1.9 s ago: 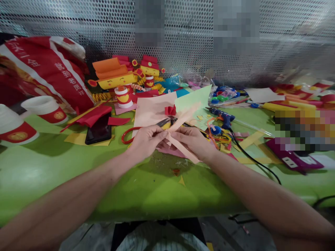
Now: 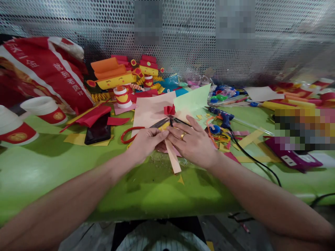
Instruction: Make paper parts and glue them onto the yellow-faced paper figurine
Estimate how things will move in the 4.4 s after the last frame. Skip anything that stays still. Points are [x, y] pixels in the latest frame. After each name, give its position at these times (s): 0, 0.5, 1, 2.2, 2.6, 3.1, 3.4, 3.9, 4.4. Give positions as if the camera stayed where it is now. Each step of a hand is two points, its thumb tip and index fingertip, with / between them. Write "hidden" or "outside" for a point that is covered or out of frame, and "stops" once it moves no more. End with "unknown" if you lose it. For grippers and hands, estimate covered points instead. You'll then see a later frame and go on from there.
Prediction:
peach folded paper strips: [169, 142] [167, 142] [166, 142] [170, 136] [168, 139] [167, 139] [168, 138] [169, 136] [170, 132]
left hand: [171, 131]/[169, 140] [168, 137]/[164, 146] [169, 137]/[166, 145] [172, 138]/[170, 140] [166, 145]/[167, 149] [163, 150]/[165, 155] [168, 148]/[169, 146] [169, 142]/[165, 148] [169, 141]/[166, 144]
right hand: [171, 138]/[162, 138] [171, 134]/[168, 137] [171, 135]/[173, 145] [176, 137]/[169, 138] [168, 141]/[170, 143] [167, 147]/[169, 145] [167, 141]/[172, 141] [166, 138]/[171, 138] [167, 135]/[172, 140]

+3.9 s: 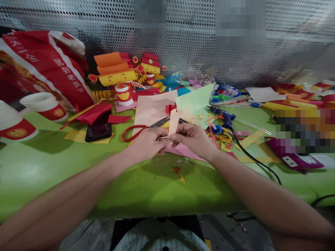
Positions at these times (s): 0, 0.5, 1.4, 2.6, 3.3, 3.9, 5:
peach folded paper strips: [171, 135] [172, 131] [174, 129] [174, 129] [175, 127] [172, 130] [174, 133]
black smartphone: [99, 128] [99, 128] [104, 125] [128, 116] [104, 126] [97, 125] [97, 125]
red paper sheet: [96, 112] [96, 112] [85, 107] [76, 119] [76, 119] [76, 119] hidden
left hand: [170, 141]/[167, 146] [171, 139]/[167, 143] [114, 119]/[105, 113] [137, 120]/[123, 88] [120, 112]/[102, 98] [171, 133]/[169, 141] [177, 135]/[169, 142]
right hand: [169, 137]/[173, 136] [169, 134]/[173, 139] [172, 128]/[177, 134] [174, 128]/[177, 134] [174, 125]/[176, 132] [172, 128]/[172, 134] [174, 130]/[174, 136]

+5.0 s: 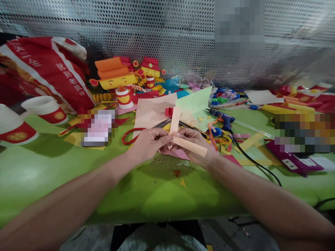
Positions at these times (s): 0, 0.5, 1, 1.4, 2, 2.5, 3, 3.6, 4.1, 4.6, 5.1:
peach folded paper strips: [174, 136] [173, 138] [173, 139] [172, 139] [171, 137] [169, 143] [170, 145] [169, 146] stops
left hand: [177, 138]/[169, 145] [169, 141]/[167, 147] [169, 143]/[168, 149] [171, 145]/[166, 150] [170, 142]/[167, 149] [170, 138]/[169, 145] [173, 135]/[167, 147] [170, 146]/[169, 151] [173, 150]/[169, 153] [171, 151]/[168, 151] [171, 146]/[170, 149]
right hand: [175, 134]/[174, 139] [176, 140]/[172, 144] [170, 147]/[172, 148] [168, 147]/[171, 148] [170, 140]/[171, 139] [174, 141]/[167, 143] [174, 142]/[166, 144] [168, 142]/[171, 146] [171, 143]/[175, 151] [170, 141]/[178, 149] [169, 140]/[179, 149]

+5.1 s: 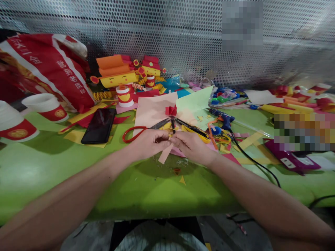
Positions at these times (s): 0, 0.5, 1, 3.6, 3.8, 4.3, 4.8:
peach folded paper strips: [169, 146] [171, 140] [168, 142] [166, 138] [166, 138] [167, 137] [173, 128]
left hand: [171, 144]/[169, 147] [170, 140]/[169, 143] [169, 145]/[165, 149] [130, 96]/[121, 90] [128, 97]/[118, 92] [127, 101]/[109, 89] [149, 114]/[150, 108]
right hand: [169, 138]/[179, 147] [173, 143]/[172, 140] [168, 146]/[172, 146] [167, 138]/[171, 141] [168, 138]/[171, 141] [168, 139]/[171, 141] [175, 127]/[174, 131]

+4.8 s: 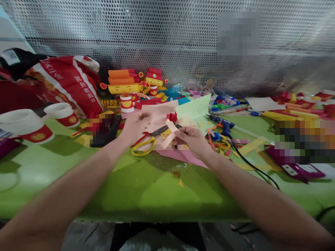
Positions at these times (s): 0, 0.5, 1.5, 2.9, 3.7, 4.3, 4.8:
peach folded paper strips: [172, 133] [169, 134] [167, 138] [168, 147] [168, 145] [169, 141] [170, 139]
left hand: [151, 120]/[152, 115] [171, 137]/[169, 143] [172, 137]/[171, 139] [168, 145]/[168, 150] [168, 138]/[165, 143] [167, 142]/[166, 148] [171, 144]/[169, 146]
right hand: [174, 132]/[174, 136] [169, 136]/[170, 139] [168, 138]/[170, 141] [166, 147]/[169, 147] [172, 143]/[168, 143] [166, 143]/[173, 141] [167, 141]/[176, 140]

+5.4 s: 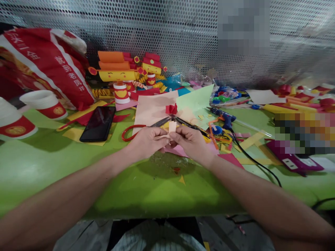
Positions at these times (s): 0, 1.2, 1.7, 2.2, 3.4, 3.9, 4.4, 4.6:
right hand: [167, 134]/[171, 140] [172, 131]/[172, 134] [168, 138]/[171, 137] [170, 136]/[171, 137] [168, 136]/[169, 139] [170, 136]/[172, 135] [173, 138]/[166, 141] [174, 139]/[165, 141]

